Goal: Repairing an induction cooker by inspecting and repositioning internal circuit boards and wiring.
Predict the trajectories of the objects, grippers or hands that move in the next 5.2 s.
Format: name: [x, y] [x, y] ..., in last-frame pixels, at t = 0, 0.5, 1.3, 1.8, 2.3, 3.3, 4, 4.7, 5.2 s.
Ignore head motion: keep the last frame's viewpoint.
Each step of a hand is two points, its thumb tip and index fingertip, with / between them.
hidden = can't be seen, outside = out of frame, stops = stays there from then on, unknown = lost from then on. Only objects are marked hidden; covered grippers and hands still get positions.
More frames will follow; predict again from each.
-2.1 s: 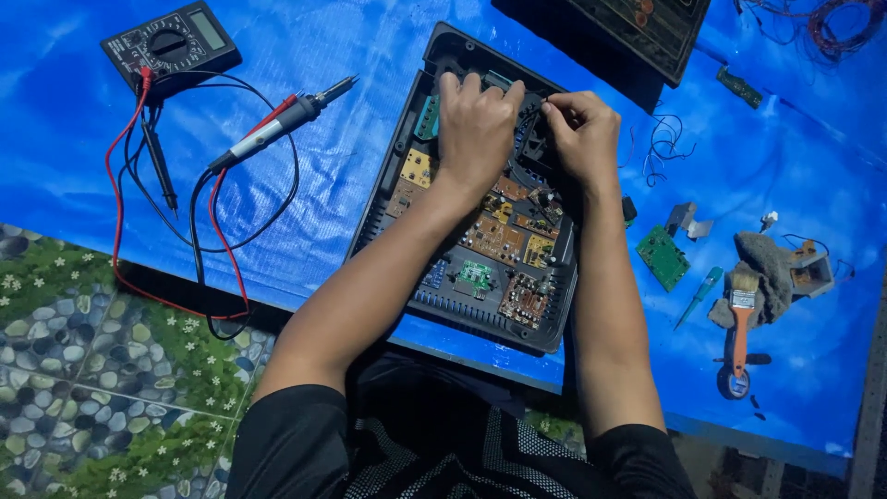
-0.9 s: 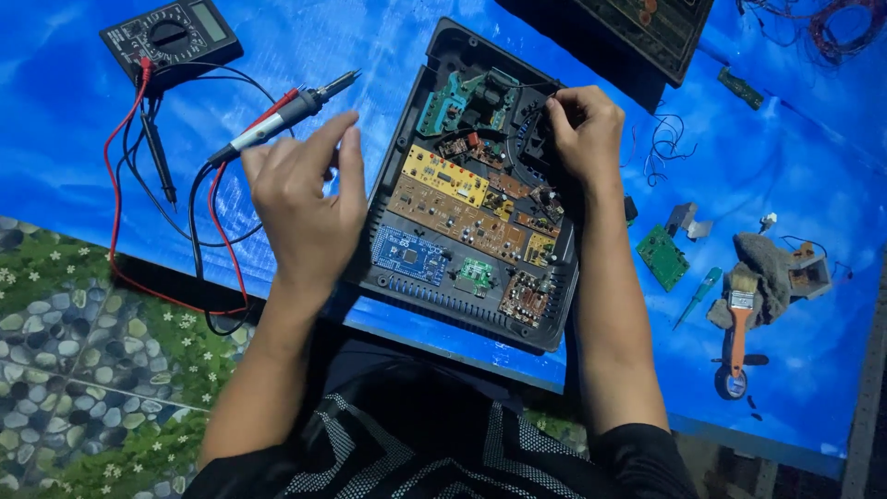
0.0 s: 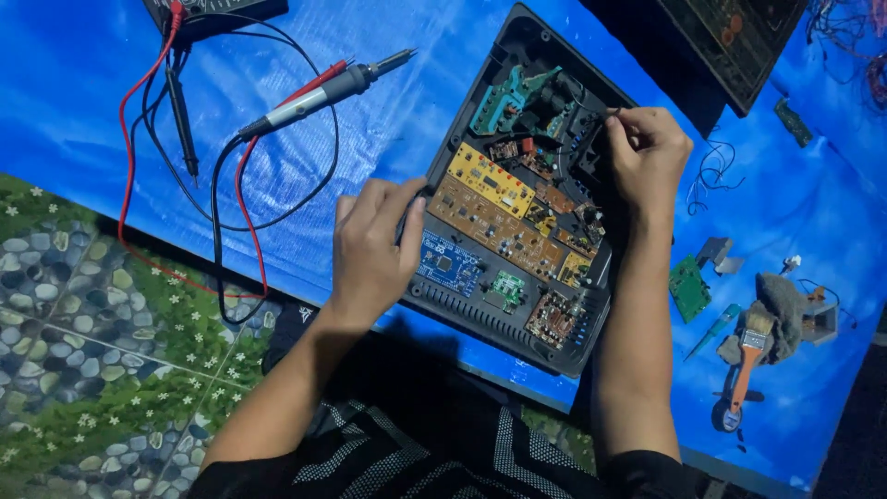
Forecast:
right hand: [612, 120]/[615, 115] [615, 123]/[612, 117] [610, 124]/[610, 125] [607, 126]/[610, 128] [604, 128]/[608, 131] [602, 127]/[598, 120] [599, 131]/[597, 122] [600, 130]/[600, 126] [643, 138]/[656, 118]

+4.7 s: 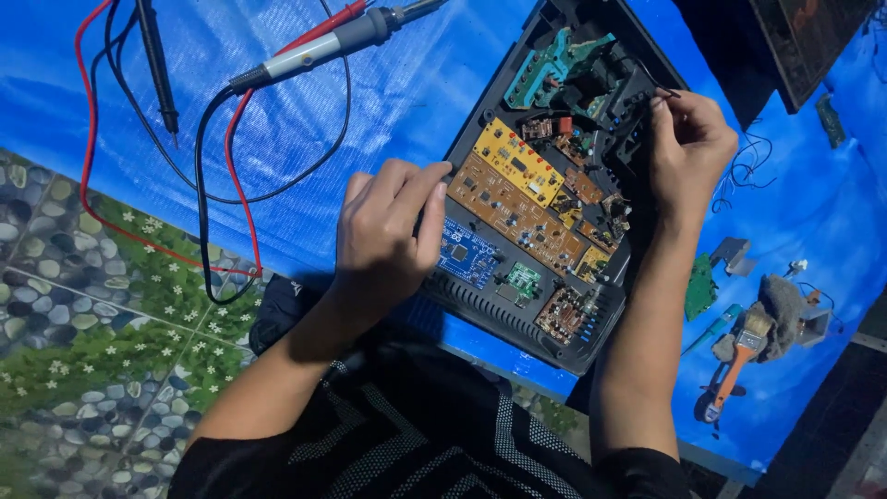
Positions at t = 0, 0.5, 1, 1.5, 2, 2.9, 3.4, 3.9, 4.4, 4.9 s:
thin red wire: hidden hidden [708, 141] [708, 141] [727, 156] [631, 335] [772, 282] [783, 344] [780, 163] [807, 211]
thin black wire: [647, 73] hidden hidden hidden hidden hidden hidden hidden hidden outside
left hand: [436, 187]/[445, 165] [441, 190]/[448, 160] [408, 164]/[423, 140] [399, 143]/[418, 129] [389, 140]/[401, 126] [623, 343]/[617, 339] [594, 327]/[584, 335] [651, 315]/[700, 261] [671, 150]/[761, 60] outside
right hand: [659, 103]/[661, 98] [712, 122]/[735, 100] [783, 207]/[798, 199] [735, 172]/[762, 153] [761, 174]/[763, 165] [721, 385]/[716, 365] [826, 328]/[833, 310] [837, 307]/[875, 263] [789, 173]/[800, 157] outside

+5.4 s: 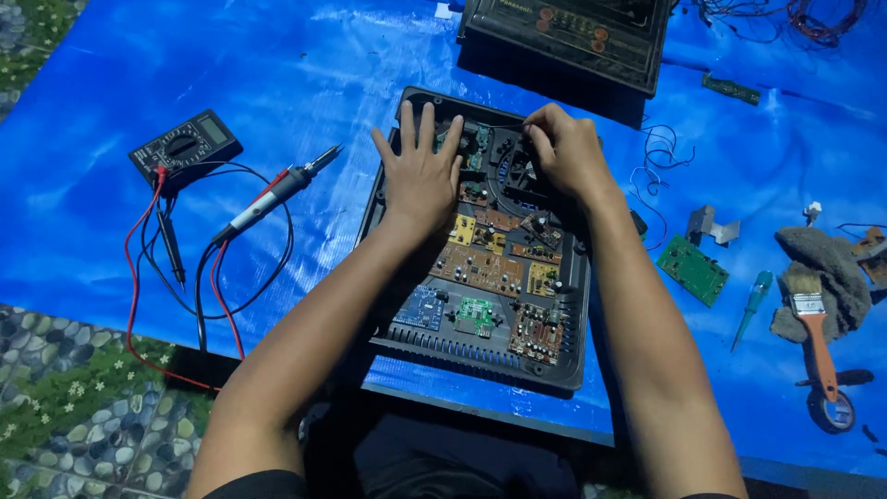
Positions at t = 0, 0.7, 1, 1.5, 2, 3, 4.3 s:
thin black wire: [502, 126] [535, 127] [534, 129] [534, 129] [534, 131] [534, 134] [533, 142]
left hand: [457, 157]/[457, 117] [445, 172]/[453, 120] [446, 168]/[455, 119] [442, 169]/[456, 118] [442, 171]/[457, 121] [443, 169]/[458, 118] [453, 179]/[461, 121]
right hand: [534, 132]/[527, 123] [579, 131]/[575, 119] [580, 144]/[573, 124] [576, 149]/[571, 128] [575, 149]/[572, 126] [582, 149]/[576, 133] [573, 151]/[571, 146]

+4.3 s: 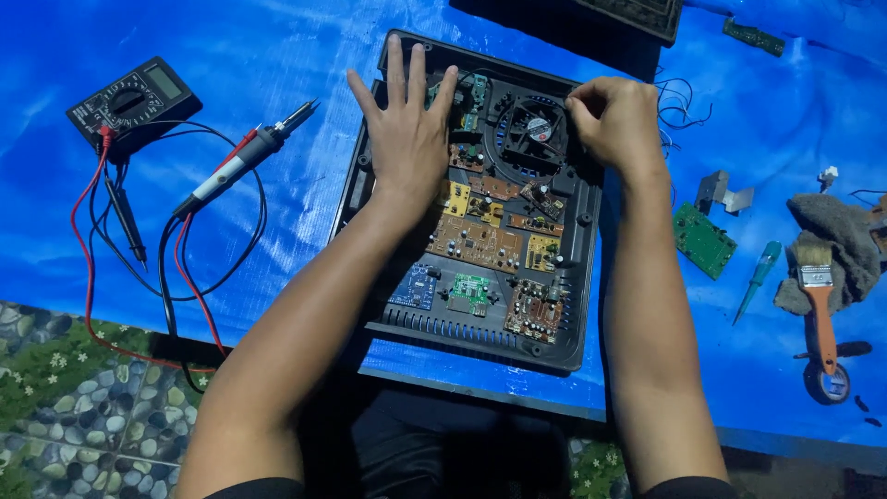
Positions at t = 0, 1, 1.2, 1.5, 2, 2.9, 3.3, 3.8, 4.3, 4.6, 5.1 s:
thin red wire: hidden hidden hidden hidden [673, 250] [673, 250] [673, 250] [662, 244] [722, 242] [548, 351] [511, 361]
thin black wire: [534, 91] [507, 138] stops
left hand: [442, 134]/[451, 65] [320, 293]/[344, 290] [341, 377]/[352, 391] [462, 449]/[449, 471] [478, 489]/outside [455, 397]/[438, 431] [459, 382]/[447, 412] [468, 394]/[449, 420] [472, 367]/[486, 343] [531, 377]/[531, 329] [487, 345]/[494, 315]
right hand: [578, 102]/[576, 97] [687, 209]/[703, 177] [683, 226]/[694, 196] [671, 230]/[678, 203] [678, 214]/[696, 196] [791, 205]/[796, 199] [776, 242]/[777, 237] [672, 255]/[670, 230] [733, 247]/[740, 235] [571, 368]/[563, 356] [524, 378]/[516, 361]

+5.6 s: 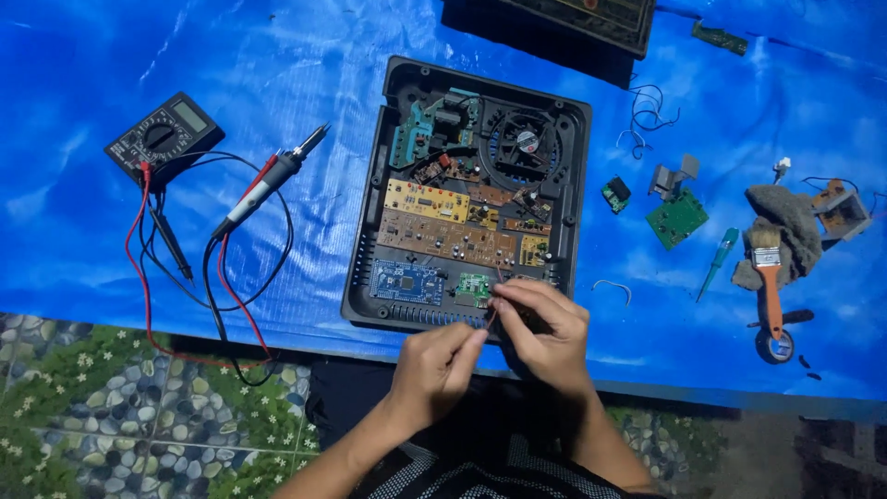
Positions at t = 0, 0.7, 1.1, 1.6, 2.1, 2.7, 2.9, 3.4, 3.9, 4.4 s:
thin red wire: [495, 301] [482, 246] [471, 246] [481, 221] [492, 104] [494, 44] [495, 72] [491, 76] [490, 78] [491, 70]
left hand: [476, 337]/[473, 356] [446, 281]/[440, 300] [434, 284]/[422, 256] [468, 245]/[473, 237] [473, 112]/[472, 129] [478, 46]/[474, 54] [475, 51]/[469, 56] [478, 55]/[469, 60] [477, 57]/[470, 58] [486, 54]/[475, 55]
right hand: [496, 306]/[498, 287] [546, 197]/[537, 195] [520, 243]/[512, 236] [518, 201]/[513, 194] [530, 97]/[526, 84] [515, 71]/[518, 59] [511, 75]/[513, 64] [506, 82]/[508, 70] stops

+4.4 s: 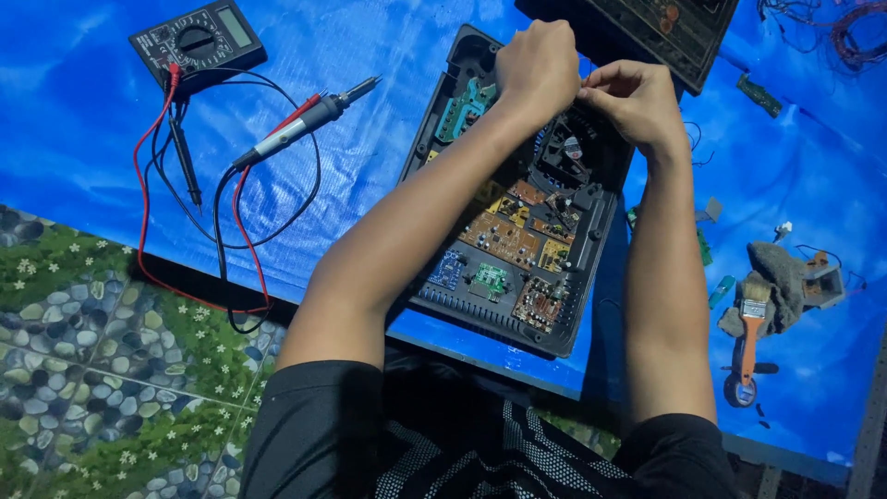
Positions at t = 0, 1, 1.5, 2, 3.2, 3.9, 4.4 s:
left hand: [569, 67]/[558, 66] [561, 67]/[555, 63] [566, 73]/[556, 63] [565, 78]/[545, 74] [570, 74]/[547, 76] [562, 65]/[541, 62] [555, 60]/[532, 65]
right hand: [579, 97]/[586, 85] [586, 95]/[592, 83] [575, 101]/[580, 92] [570, 114]/[574, 105] [569, 108]/[559, 99] [568, 104]/[564, 84] [581, 97]/[573, 66]

